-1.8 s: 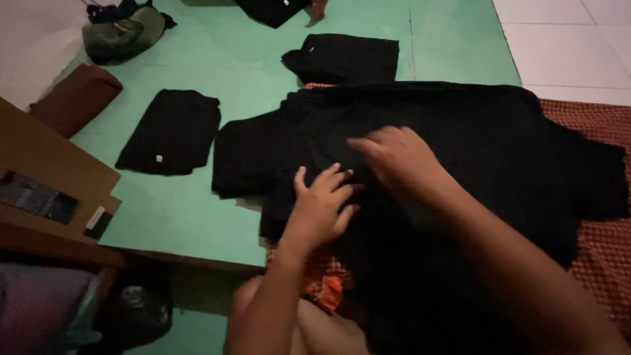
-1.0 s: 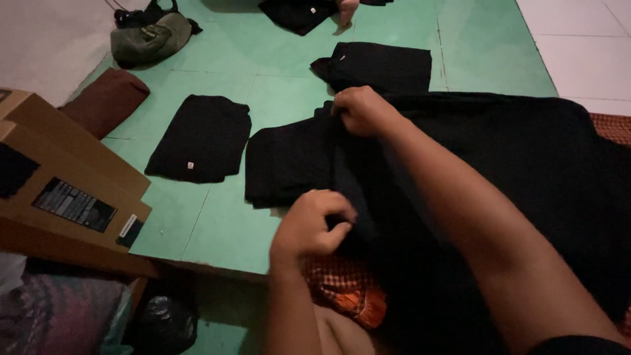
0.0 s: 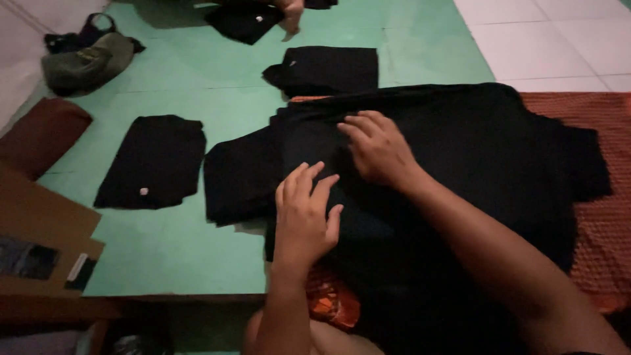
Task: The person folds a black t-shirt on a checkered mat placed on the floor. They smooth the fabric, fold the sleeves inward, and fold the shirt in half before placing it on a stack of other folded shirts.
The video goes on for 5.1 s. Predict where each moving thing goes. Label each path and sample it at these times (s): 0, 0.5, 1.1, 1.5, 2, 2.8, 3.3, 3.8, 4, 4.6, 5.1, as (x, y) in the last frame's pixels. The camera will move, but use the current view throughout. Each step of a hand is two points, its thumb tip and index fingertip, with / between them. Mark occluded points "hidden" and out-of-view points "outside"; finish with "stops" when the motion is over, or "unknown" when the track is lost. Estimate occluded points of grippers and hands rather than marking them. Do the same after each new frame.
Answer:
black t-shirt: (419, 232) (416, 226) (419, 225) (418, 230) (426, 232) (429, 231) (437, 224) (434, 227) (435, 232) (432, 231) (429, 235)
left hand: (340, 207)/(335, 179) (381, 153)/(362, 112) (396, 152)/(382, 107) (400, 163)/(381, 124) (403, 225)/(375, 176) (338, 236)/(324, 199) (328, 227)/(319, 188) (326, 225)/(319, 186) (340, 208)/(323, 177) (342, 180)/(315, 142) (343, 179)/(323, 144)
right hand: (351, 147)/(341, 127) (442, 130)/(454, 87) (435, 134)/(455, 85) (446, 148)/(464, 106) (456, 205)/(466, 158) (385, 268)/(381, 212) (360, 293)/(354, 277) (302, 349)/(299, 302) outside/(280, 328) outside outside

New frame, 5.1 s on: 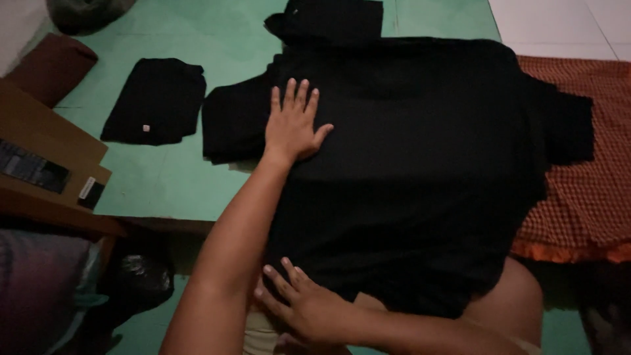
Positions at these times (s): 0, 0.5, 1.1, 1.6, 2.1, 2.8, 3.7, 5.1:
black t-shirt: (404, 177) (393, 180) (396, 179) (396, 187) (397, 186) (407, 190) stops
left hand: (332, 125)/(316, 90) (384, 313)/(412, 253) (327, 295)/(361, 277) (371, 330)/(384, 309) (355, 307)/(368, 300) (353, 319)/(345, 307) (286, 279)/(275, 261) (224, 254)/(207, 237)
right hand: (277, 342)/(255, 289) (432, 308)/(421, 254) (490, 296)/(465, 276) (470, 340)/(441, 292) (516, 340)/(541, 331) (350, 332)/(348, 300) (306, 292)/(305, 286) (261, 308)/(260, 300)

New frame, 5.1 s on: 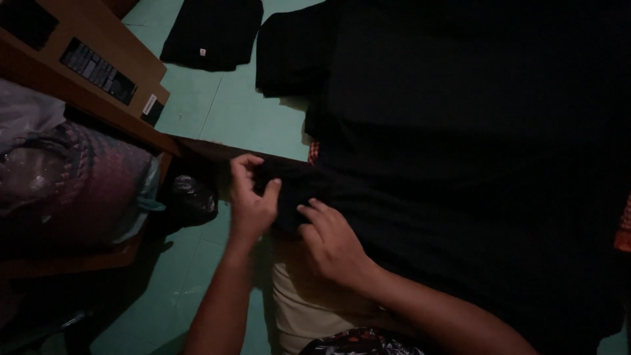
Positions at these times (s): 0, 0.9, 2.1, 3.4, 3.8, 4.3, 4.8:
black t-shirt: (473, 138) (474, 139) (459, 146) (462, 151) (450, 147) (476, 144) (452, 137)
left hand: (275, 181)/(260, 162) (270, 184)/(267, 170) (385, 282)/(375, 283) (626, 199)/outside (614, 200)/outside (468, 57)/(468, 7) (411, 33)/outside
right hand: (304, 235)/(303, 229) (294, 256)/(289, 244) (506, 329)/(497, 305) outside (595, 330)/outside (593, 123)/outside (528, 72)/(567, 9)

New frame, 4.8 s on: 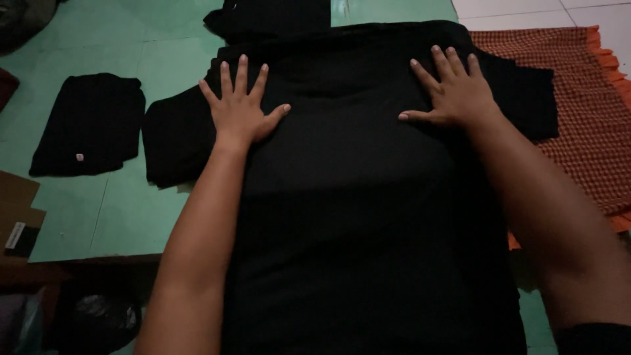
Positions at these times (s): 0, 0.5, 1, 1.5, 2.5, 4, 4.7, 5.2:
left hand: (289, 105)/(264, 65) (339, 125)/(327, 87) (445, 173)/(438, 128) (443, 179)/(437, 134) (458, 118)/(453, 74) (353, 87)/(341, 50) (265, 91)/(247, 50) (309, 272)/(301, 220)
right hand: (402, 116)/(414, 59) (361, 125)/(381, 74) (489, 135)/(505, 130) (505, 144)/(516, 135) (476, 31)/(482, 17) (373, 87)/(385, 37) (280, 173)/(275, 119) (338, 232)/(332, 177)

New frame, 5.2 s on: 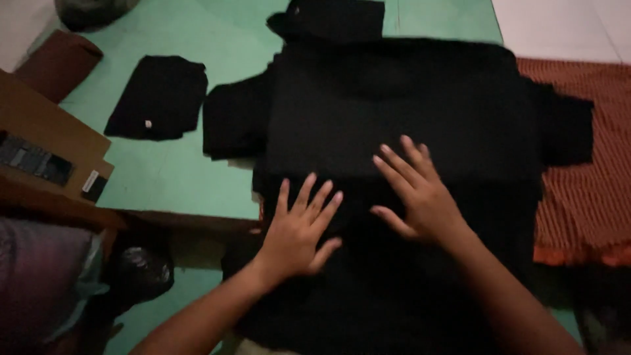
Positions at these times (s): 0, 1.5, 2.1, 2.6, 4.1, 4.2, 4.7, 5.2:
black t-shirt: (399, 182) (391, 196) (390, 195) (393, 189) (387, 127) (385, 125) (389, 121) (394, 121)
left hand: (342, 241)/(341, 194) outside/(327, 352) (296, 354)/(301, 348) (292, 324)/(279, 315) (316, 31)/(296, 35) (315, 38)/(299, 36) (361, 98)/(351, 53) (369, 128)/(355, 89)
right hand: (372, 210)/(374, 160) outside/(434, 351) outside outside/(525, 331) (495, 34)/(503, 36) (479, 44)/(492, 37) (418, 88)/(433, 53) (428, 131)/(441, 89)

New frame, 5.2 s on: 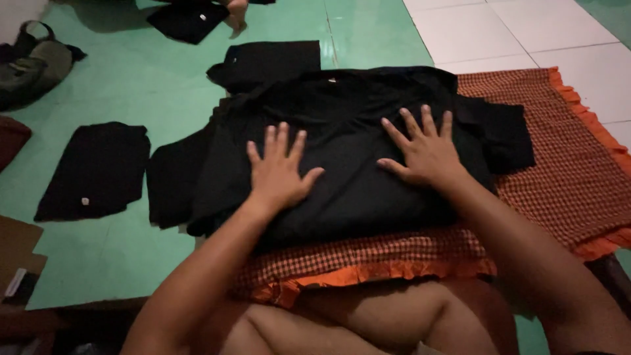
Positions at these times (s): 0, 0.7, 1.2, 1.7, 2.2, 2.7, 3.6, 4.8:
black t-shirt: (345, 160) (347, 166) (328, 168) (322, 169) (329, 167) (324, 165) (317, 164) (331, 159)
left hand: (321, 172)/(302, 135) (293, 219)/(279, 178) (221, 201)/(210, 186) (145, 175)/(163, 173) (139, 174)/(147, 175) (154, 189)/(145, 169) (162, 191)/(156, 175) (235, 187)/(217, 153)
right hand: (380, 165)/(385, 122) (386, 205)/(386, 164) (278, 184)/(267, 164) (211, 147)/(208, 145) (185, 136)/(185, 126) (180, 141)/(175, 153) (174, 141)/(158, 125) (228, 123)/(220, 87)

